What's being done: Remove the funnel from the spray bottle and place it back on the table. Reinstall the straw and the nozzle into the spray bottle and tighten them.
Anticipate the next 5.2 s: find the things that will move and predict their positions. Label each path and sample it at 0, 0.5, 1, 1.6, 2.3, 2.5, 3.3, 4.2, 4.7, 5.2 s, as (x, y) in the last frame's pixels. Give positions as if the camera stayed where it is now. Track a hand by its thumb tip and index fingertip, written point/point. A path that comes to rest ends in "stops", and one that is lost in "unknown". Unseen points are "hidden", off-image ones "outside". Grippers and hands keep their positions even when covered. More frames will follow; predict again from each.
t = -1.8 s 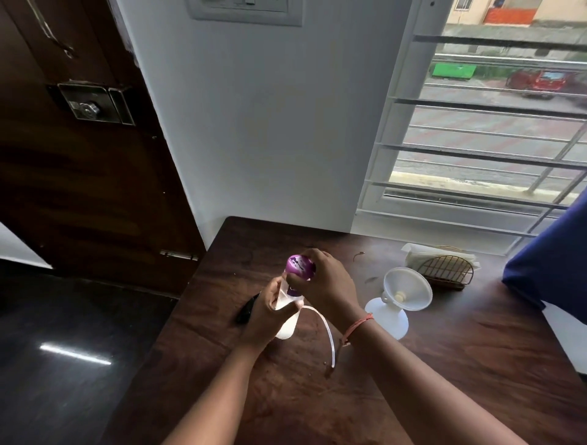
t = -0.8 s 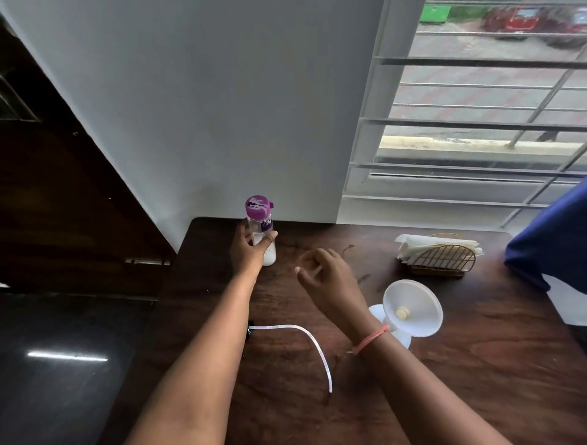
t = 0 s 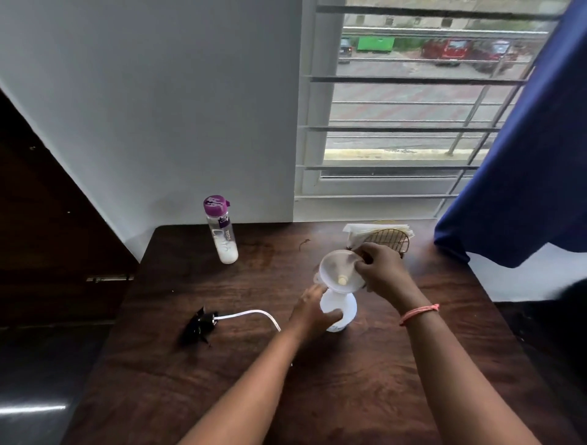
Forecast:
white plastic funnel: (342, 272) (356, 261) (306, 250) (261, 287) (242, 288) stops
black spray nozzle with straw: (201, 326) (201, 326) (201, 326) (201, 326) (200, 332) (201, 292) (263, 224) (346, 261) (344, 273) (338, 282)
left hand: (342, 311)/(332, 291) (336, 308)/(337, 287) (304, 250)/(301, 239) (253, 283)/(255, 273) (209, 338)/(208, 323) (213, 300)/(208, 280) (269, 224)/(266, 201) (348, 268)/(362, 255) (345, 281)/(354, 267) (322, 301)/(334, 284)
right hand: (362, 264)/(353, 260) (372, 259)/(365, 257) (317, 242)/(312, 234) (277, 291)/(277, 283) (270, 315)/(279, 322) (292, 274)/(297, 281) (348, 277)/(348, 274) (344, 278)/(348, 267) (341, 286)/(345, 278) (340, 292)/(342, 281)

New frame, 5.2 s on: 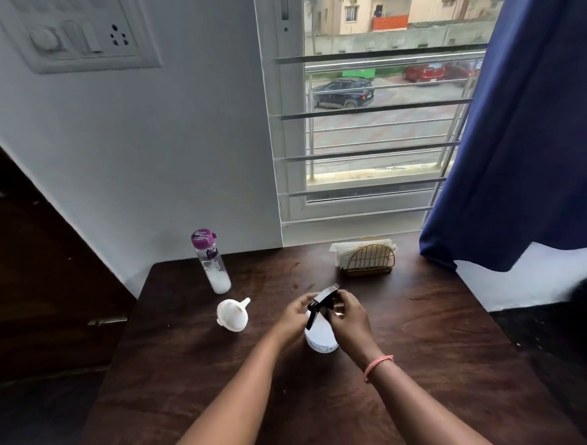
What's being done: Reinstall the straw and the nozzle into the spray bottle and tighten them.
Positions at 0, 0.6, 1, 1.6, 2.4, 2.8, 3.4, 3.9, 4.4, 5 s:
white spray bottle body: (322, 334) (338, 334) (333, 349) (328, 355) (324, 351) (324, 351) (329, 346) (327, 339) (327, 332) (317, 337)
black spray nozzle with straw: (322, 301) (346, 307) (336, 322) (327, 329) (323, 328) (321, 327) (326, 324) (324, 323) (321, 318) (318, 314)
left hand: (310, 322)/(320, 304) (344, 351)/(336, 317) (346, 355)/(348, 321) (340, 370)/(335, 325) (340, 353)/(319, 320) (337, 372)/(324, 319) (344, 363)/(323, 312) (339, 353)/(315, 313) (341, 350)/(314, 310) (300, 328)/(292, 292)
right hand: (325, 311)/(325, 299) (334, 309)/(347, 301) (320, 326)/(333, 319) (326, 343)/(321, 327) (314, 333)/(326, 323) (310, 332)/(319, 318) (323, 332)/(320, 320) (322, 328)/(322, 317) (316, 323)/(321, 312) (315, 329)/(315, 314)

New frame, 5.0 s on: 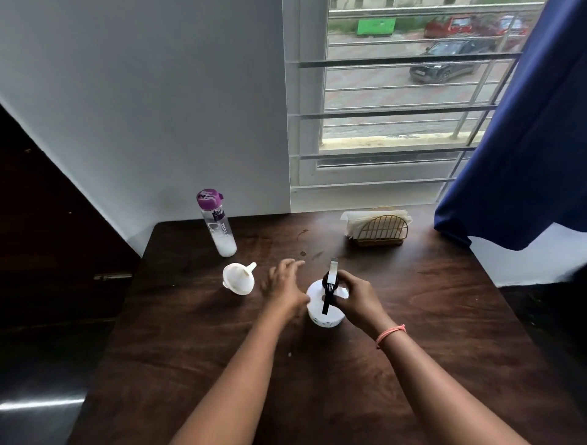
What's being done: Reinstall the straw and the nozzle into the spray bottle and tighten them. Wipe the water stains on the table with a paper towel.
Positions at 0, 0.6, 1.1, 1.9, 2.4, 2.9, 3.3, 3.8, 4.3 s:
white plastic funnel: (238, 278) (249, 279) (294, 240) (288, 243) stops
white spray bottle body: (326, 306) (320, 296) (318, 300) (345, 331) (400, 388) outside outside outside (400, 434)
black spray nozzle with straw: (330, 284) (327, 278) (319, 284) (347, 271) (392, 310) (481, 389) (535, 409) (404, 441) (366, 346)
left hand: (308, 296)/(302, 260) (239, 271)/(250, 262) (285, 230)/(290, 229) (356, 356)/(334, 305) (404, 417)/(385, 343) (382, 390)/(353, 354) (357, 387)/(335, 364) (256, 388)/(256, 367) (249, 352)/(248, 331)
right hand: (325, 299)/(325, 283) (323, 298)/(324, 279) (310, 303)/(310, 280) (329, 285)/(347, 294) (362, 321)/(362, 307) (461, 389)/(475, 402) (505, 399)/(517, 418) outside (341, 355)/(346, 355)

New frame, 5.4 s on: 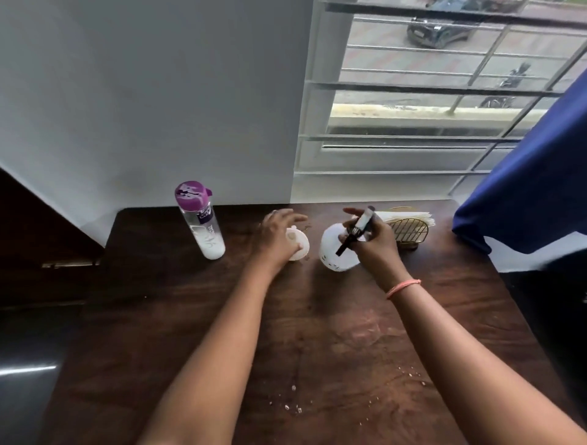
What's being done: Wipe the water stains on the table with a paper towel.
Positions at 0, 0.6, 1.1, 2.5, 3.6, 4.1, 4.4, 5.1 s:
white plastic funnel: (296, 244) (280, 248) (273, 248) stops
white spray bottle body: (339, 249) (326, 245) (331, 244) stops
black spray nozzle with straw: (357, 229) (339, 221) hidden (338, 219) stops
white paper towel: hidden hidden hidden (438, 214) (400, 228) (419, 219) (410, 229) (432, 265)
white paper towel: hidden hidden hidden hidden hidden hidden (445, 244) (484, 304)
left hand: (299, 248)/(304, 219) (268, 242)/(282, 231) (353, 192)/(365, 177) (376, 212)/(377, 196) (389, 208)/(390, 208) (421, 198)/(413, 200) (410, 211)/(411, 213) (420, 250)/(408, 253)
right hand: (342, 239)/(344, 214) (336, 235)/(336, 212) (410, 232)/(409, 212) (462, 210)/(452, 210) (435, 212)/(425, 234) (439, 234)/(434, 220) (445, 237)/(449, 230) (484, 287)/(485, 291)

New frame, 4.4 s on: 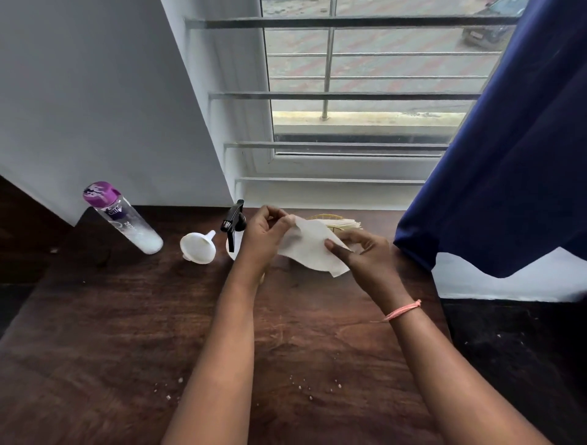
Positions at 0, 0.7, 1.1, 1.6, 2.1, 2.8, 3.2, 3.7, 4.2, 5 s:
white paper towel: (299, 235) (361, 278) stops
white paper towel: (323, 252) (392, 323) (365, 346) (349, 355) (315, 363) (237, 386) (362, 360) (301, 286) (281, 277) (271, 268)
left hand: (291, 217)/(287, 218) (338, 260)/(330, 262) (331, 293)/(324, 280) (338, 332)/(338, 319) (300, 322)/(299, 320) (240, 326)/(242, 327) (227, 318)/(229, 306) (239, 311)/(232, 285) (244, 313)/(233, 285) (246, 318)/(232, 286)
right hand: (326, 245)/(328, 238) (395, 305)/(396, 309) (371, 333)/(378, 338) (366, 362)/(365, 351) (314, 373)/(306, 358) (218, 410)/(224, 383) (354, 372)/(347, 366) (301, 311)/(293, 282) (283, 287)/(280, 270) (275, 283)/(270, 255)

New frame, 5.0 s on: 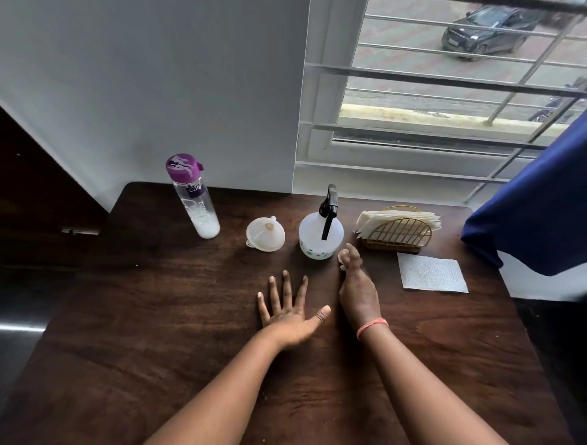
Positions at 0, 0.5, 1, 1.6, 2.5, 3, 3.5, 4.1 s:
white paper towel: (345, 259) (374, 302) (364, 308) (317, 308) (242, 286) (202, 274) (168, 267) (240, 326)
left hand: (328, 309)/(304, 276) (303, 288)/(314, 280) (166, 318)/(181, 314) (179, 322)/(188, 316) (162, 321)/(169, 307) (161, 322)/(163, 303) (154, 325)/(136, 301) (173, 322)/(179, 302)
right hand: (348, 275)/(346, 245) (368, 325)/(365, 294) (337, 331)/(358, 298) (301, 323)/(324, 291) (226, 290)/(250, 257) (193, 302)/(199, 261) (157, 274)/(160, 240) (245, 349)/(232, 345)

